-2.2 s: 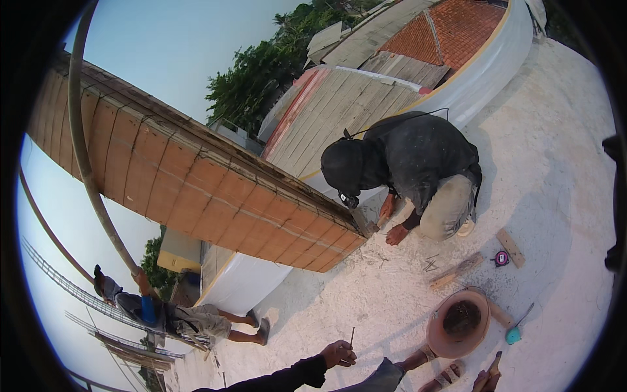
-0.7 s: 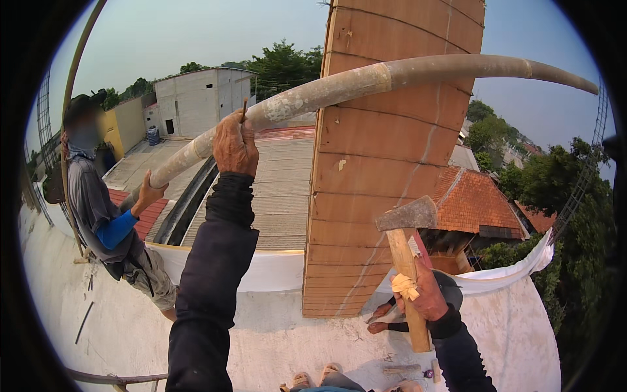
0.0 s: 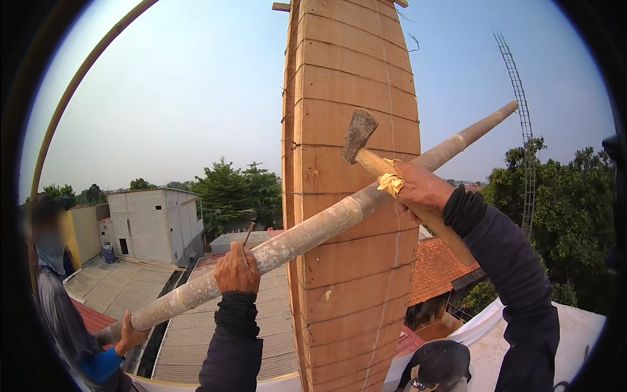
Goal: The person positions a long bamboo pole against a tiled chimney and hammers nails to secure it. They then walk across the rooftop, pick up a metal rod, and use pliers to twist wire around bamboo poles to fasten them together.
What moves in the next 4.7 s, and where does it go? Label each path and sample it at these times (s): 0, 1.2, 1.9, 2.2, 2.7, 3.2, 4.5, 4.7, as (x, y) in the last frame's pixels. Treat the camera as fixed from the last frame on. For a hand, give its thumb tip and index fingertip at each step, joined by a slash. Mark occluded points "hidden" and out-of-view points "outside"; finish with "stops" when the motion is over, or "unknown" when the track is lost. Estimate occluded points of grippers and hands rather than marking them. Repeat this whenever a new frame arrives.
long bamboo pole: (318, 227) (316, 221) (321, 213) (319, 214) (309, 226) (309, 224) (278, 237) (294, 235)
rusty hatchet with light wooden handle: (390, 176) (403, 277) (406, 281) (415, 269) (394, 282) (375, 300) (388, 302) (389, 299)
long metal nail: (248, 234) (307, 214) (305, 213) (305, 213) (304, 213) (304, 223) (310, 212) (308, 218)
left hand: (246, 249)/(242, 249) (315, 229)/(310, 222) (340, 225)/(346, 216) (343, 225)/(348, 215) (313, 225)/(312, 220) (311, 234)/(306, 229) (317, 219)/(311, 210) (313, 225)/(308, 219)
right hand: (392, 190)/(394, 187) (400, 290)/(392, 288) (398, 297)/(397, 292) (401, 283)/(403, 280) (407, 285)/(380, 294) (363, 319)/(368, 311) (389, 309)/(384, 295) (391, 319)/(384, 307)

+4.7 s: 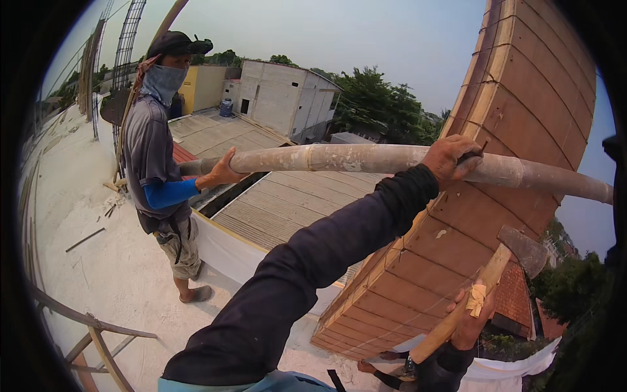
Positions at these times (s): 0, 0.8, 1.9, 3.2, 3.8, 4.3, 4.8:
long bamboo pole: (441, 162) (473, 166) (480, 161) (473, 162) (476, 161) (448, 163) (451, 169)
rusty hatchet with light wooden handle: (490, 277) (491, 262) (498, 249) (490, 246) (483, 245) (505, 285) (480, 278)
long metal nail: (476, 152) (484, 162) hidden (493, 180) stops
left hand: (476, 161)/(475, 153) (476, 171)/(480, 163) (477, 172)/(488, 167) (470, 176)/(492, 172) (469, 178)/(490, 174) (408, 185)/(422, 139) (398, 179)/(403, 153)
right hand: (479, 297)/(480, 281) (464, 275)/(483, 270) (472, 255)/(501, 249) (466, 251)/(484, 253) (461, 248)/(477, 253) (475, 274)/(492, 278) (454, 280)/(464, 277)

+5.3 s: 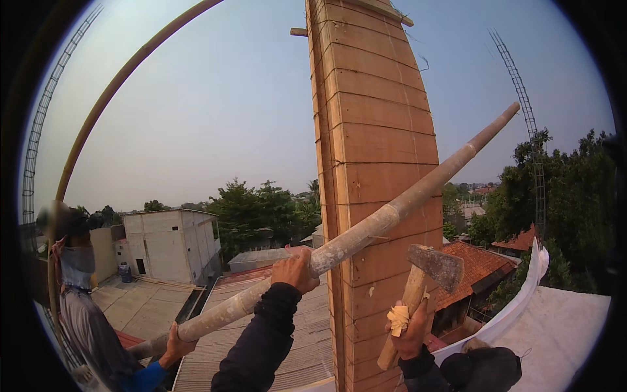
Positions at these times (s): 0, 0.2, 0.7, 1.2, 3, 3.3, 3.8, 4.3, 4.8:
rusty hatchet with light wooden handle: (414, 292) (427, 282) (400, 270) (404, 271) (425, 281) (459, 291) (386, 275) (374, 278) (389, 272)
right hand: (394, 308)/(405, 300) (401, 302)/(417, 293) (378, 287)/(399, 273) (384, 290)/(401, 273) (386, 289)/(400, 278) (417, 300)/(427, 290) (373, 293)/(379, 286) (360, 297)/(373, 286) (380, 297)/(396, 286)

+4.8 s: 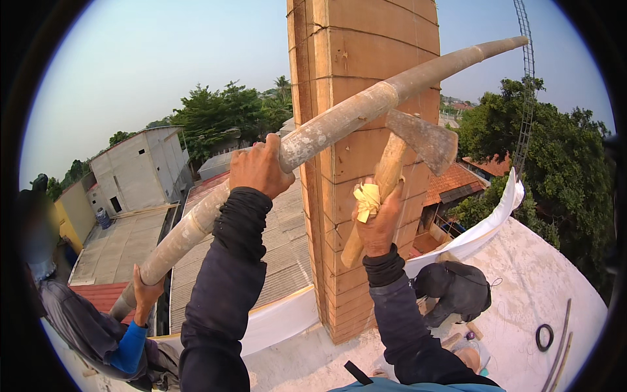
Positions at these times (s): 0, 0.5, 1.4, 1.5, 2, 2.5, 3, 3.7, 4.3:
long bamboo pole: (323, 129) (323, 130) (325, 128) (324, 129) (324, 129) (326, 129) (325, 129) (322, 130) (300, 144)
rusty hatchet with light wooden handle: (390, 169) (492, 249) (450, 194) (489, 239) (448, 183) (451, 184) (408, 166) (420, 178) (376, 313)
right hand: (379, 202)/(396, 188) (435, 217)/(438, 194) (405, 211)/(413, 198) (432, 214)/(434, 198) (401, 184)/(412, 174) (401, 185)/(419, 175) (384, 182)/(398, 174) (377, 184)/(394, 175) (369, 333)/(376, 313)

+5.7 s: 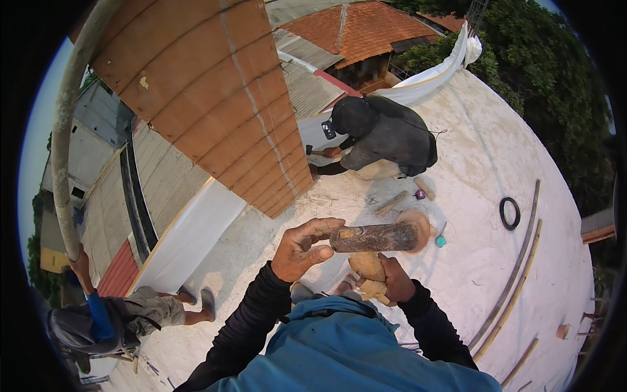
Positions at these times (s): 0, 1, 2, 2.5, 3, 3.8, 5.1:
rusty hatchet with light wooden handle: (370, 253) (392, 256) (401, 241) (401, 248) (399, 248) (399, 243) (306, 230)
left hand: (329, 251)/(337, 229) (388, 263)/(396, 221) (376, 251)/(381, 255) (390, 266)/(387, 273) (384, 258)/(382, 264) (378, 253)/(374, 260) (308, 231)/(315, 222)
right hand: (355, 287)/(356, 257) (374, 250)/(385, 232) (414, 242)/(421, 233) (407, 238)/(418, 234) (411, 259)/(417, 243) (413, 258)/(420, 242) (320, 250)/(333, 231)

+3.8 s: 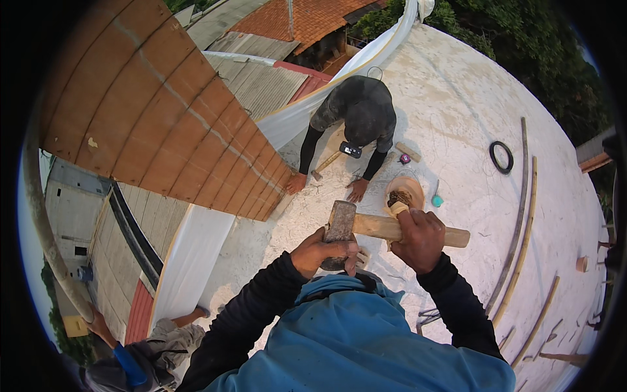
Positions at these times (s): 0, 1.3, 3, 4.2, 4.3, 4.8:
rusty hatchet with light wooden handle: (377, 226) (283, 234) (281, 235) (340, 260) (338, 259) (331, 252)
left hand: (354, 245)/(354, 252) (284, 235)/(291, 222) (299, 233)/(298, 234) (348, 257)/(340, 256) (346, 257)/(339, 255) (338, 251)/(332, 249)
right hand: (399, 237)/(402, 220) (303, 249)/(310, 227) (396, 211)/(396, 211) (358, 179)/(357, 173) (355, 173)/(352, 167) (337, 165)/(331, 161)

